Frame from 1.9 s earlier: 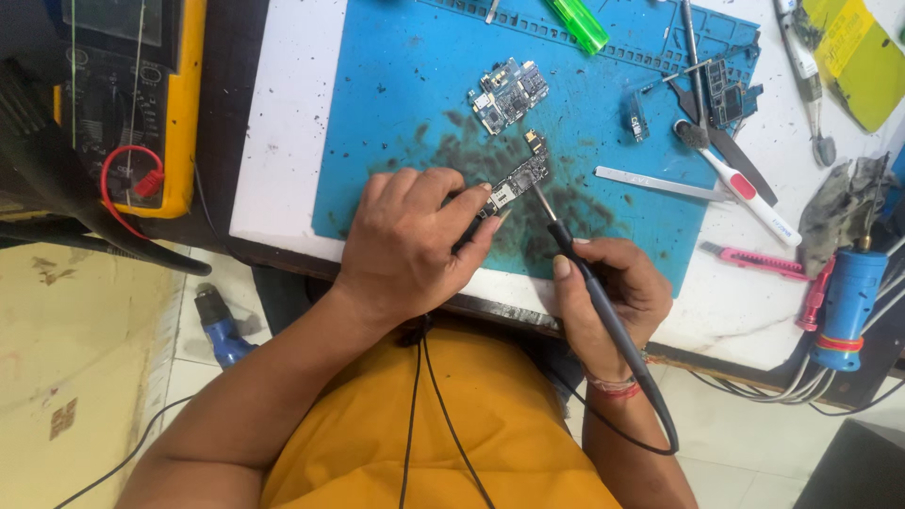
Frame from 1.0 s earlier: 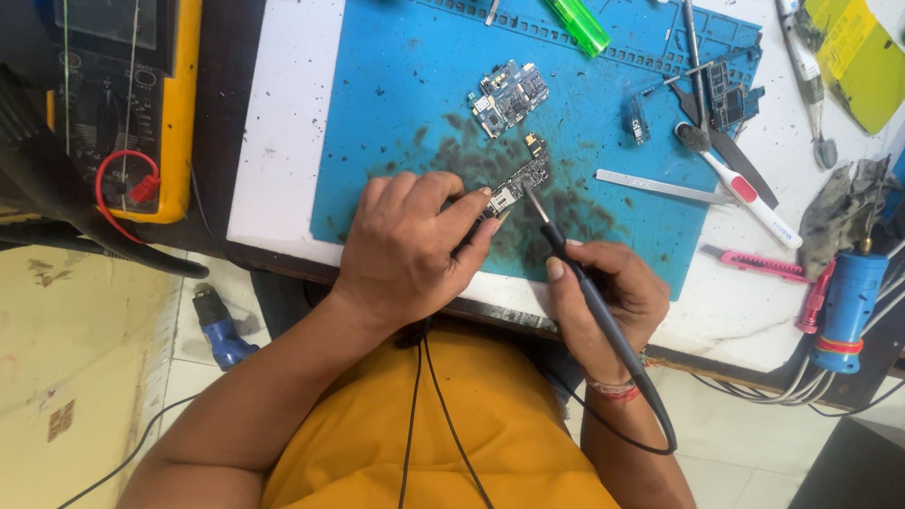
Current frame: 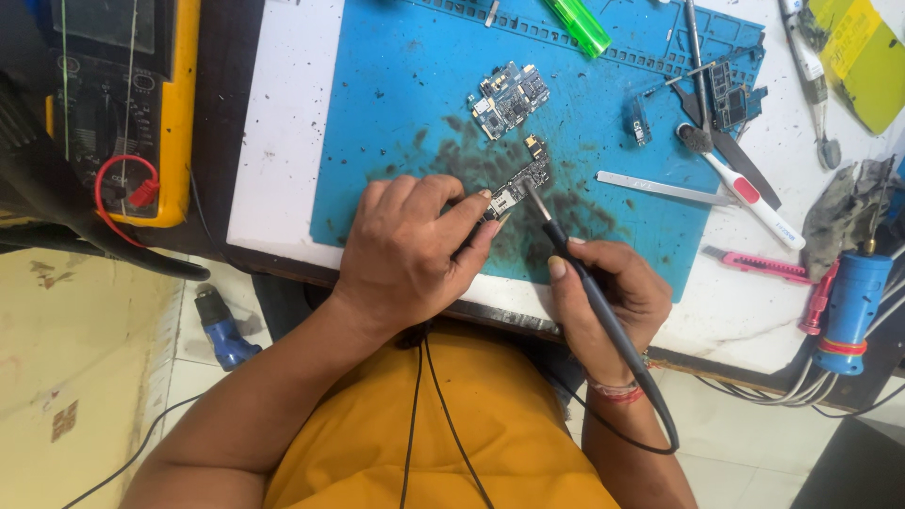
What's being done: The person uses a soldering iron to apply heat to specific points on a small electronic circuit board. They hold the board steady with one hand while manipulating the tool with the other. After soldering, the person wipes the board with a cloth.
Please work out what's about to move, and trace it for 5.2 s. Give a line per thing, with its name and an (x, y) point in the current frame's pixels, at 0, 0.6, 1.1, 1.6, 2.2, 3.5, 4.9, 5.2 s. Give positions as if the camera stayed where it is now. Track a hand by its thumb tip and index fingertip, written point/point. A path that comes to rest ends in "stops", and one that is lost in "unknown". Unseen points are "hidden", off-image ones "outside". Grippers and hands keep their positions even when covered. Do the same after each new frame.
right hand: (561, 262)/(577, 246) (560, 262)/(574, 246) (559, 259)/(574, 244) (556, 264)/(571, 249) (563, 262)/(576, 248) (563, 261)/(576, 247) (551, 269)/(559, 253) (552, 268)/(559, 252)

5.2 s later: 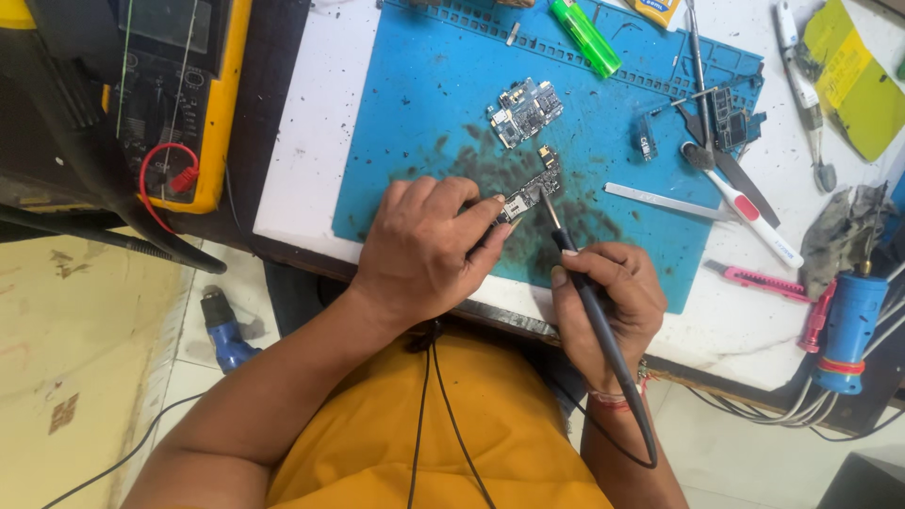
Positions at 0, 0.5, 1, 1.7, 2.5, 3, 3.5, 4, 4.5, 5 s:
black soldering iron: (588, 300) (589, 299) (588, 298) (592, 299) (592, 300) (593, 301) (609, 301) (584, 310) stops
right hand: (563, 273)/(571, 257) (564, 274)/(573, 257) (563, 273)/(572, 256) (561, 273)/(573, 255) (563, 273)/(575, 256) (563, 276)/(574, 259) (584, 274)/(600, 251) (558, 272)/(573, 268) stops

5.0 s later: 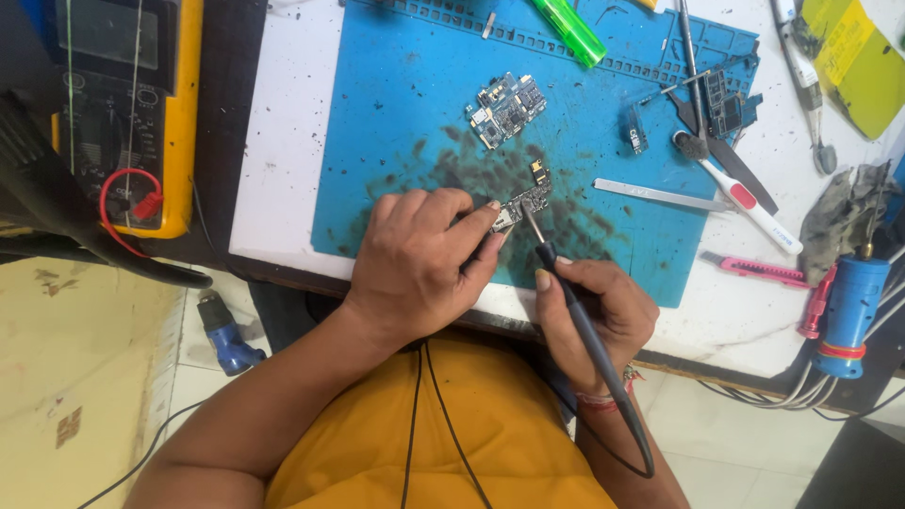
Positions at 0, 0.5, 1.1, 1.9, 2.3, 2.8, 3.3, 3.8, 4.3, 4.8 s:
black soldering iron: (575, 308) (573, 310) (579, 313) (577, 316) (580, 318) (586, 316) (598, 313) (593, 316) (574, 314) (575, 314)
long narrow circuit board: (511, 212) (510, 212) (510, 215) (508, 217) (508, 216) (507, 215) (507, 215) (504, 199) stops
left hand: (497, 240)/(495, 209) (497, 240)/(495, 207) (497, 241)/(495, 210) (496, 242)/(493, 210) (496, 243)/(492, 211) (495, 243)/(493, 209) (494, 242)/(494, 207) (470, 211)/(500, 179) (465, 227)/(483, 192) (465, 228)/(485, 191)
right hand: (545, 273)/(561, 267) (545, 273)/(562, 266) (552, 274)/(568, 269) (553, 274)/(568, 270) (553, 274)/(568, 270) (556, 276)/(570, 272) (573, 271)/(586, 263) (562, 279)/(576, 270) (543, 278)/(556, 271) (541, 279)/(556, 271)

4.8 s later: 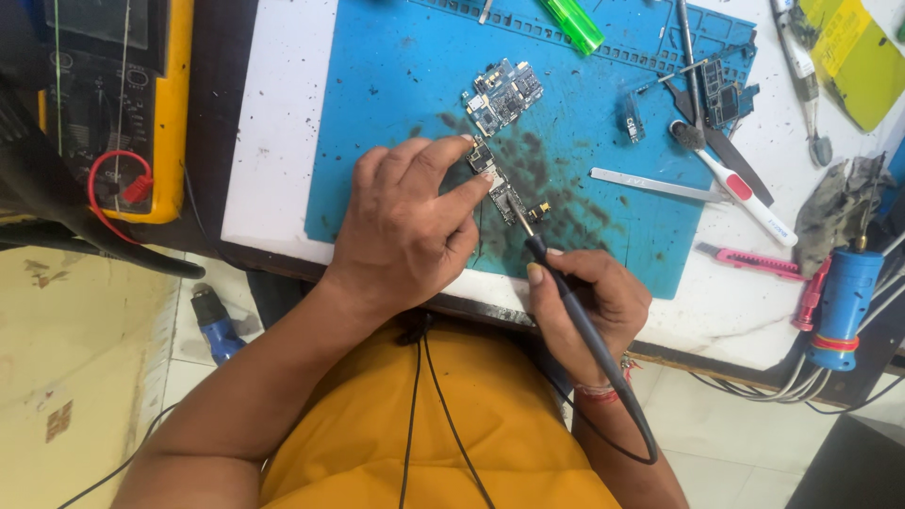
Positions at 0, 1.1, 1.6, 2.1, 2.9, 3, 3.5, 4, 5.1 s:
left hand: (462, 215)/(482, 177) (464, 212)/(482, 177) (463, 212)/(481, 179) (462, 210)/(480, 175) (466, 236)/(478, 201) (468, 235)/(477, 200) (466, 237)/(481, 190) stops

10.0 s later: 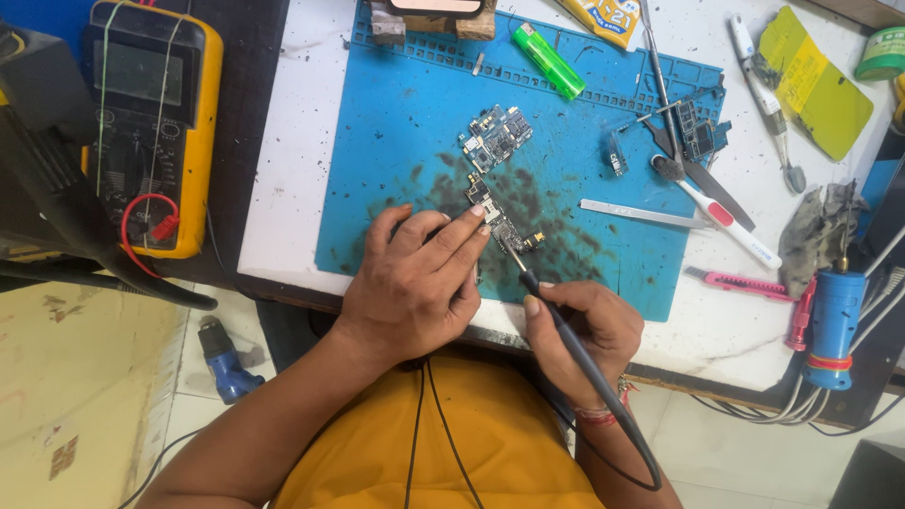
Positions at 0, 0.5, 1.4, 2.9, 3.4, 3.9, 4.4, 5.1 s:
black soldering iron: (566, 331) (566, 332) (583, 321) (553, 327) stops
left hand: (469, 271)/(481, 228) (469, 271)/(481, 228) (506, 272)/(494, 197) (484, 285)/(470, 232) stops
right hand: (533, 296)/(547, 289) (536, 298)/(548, 291) (564, 306)/(598, 261) (525, 296)/(540, 287) (521, 296)/(538, 287) stops

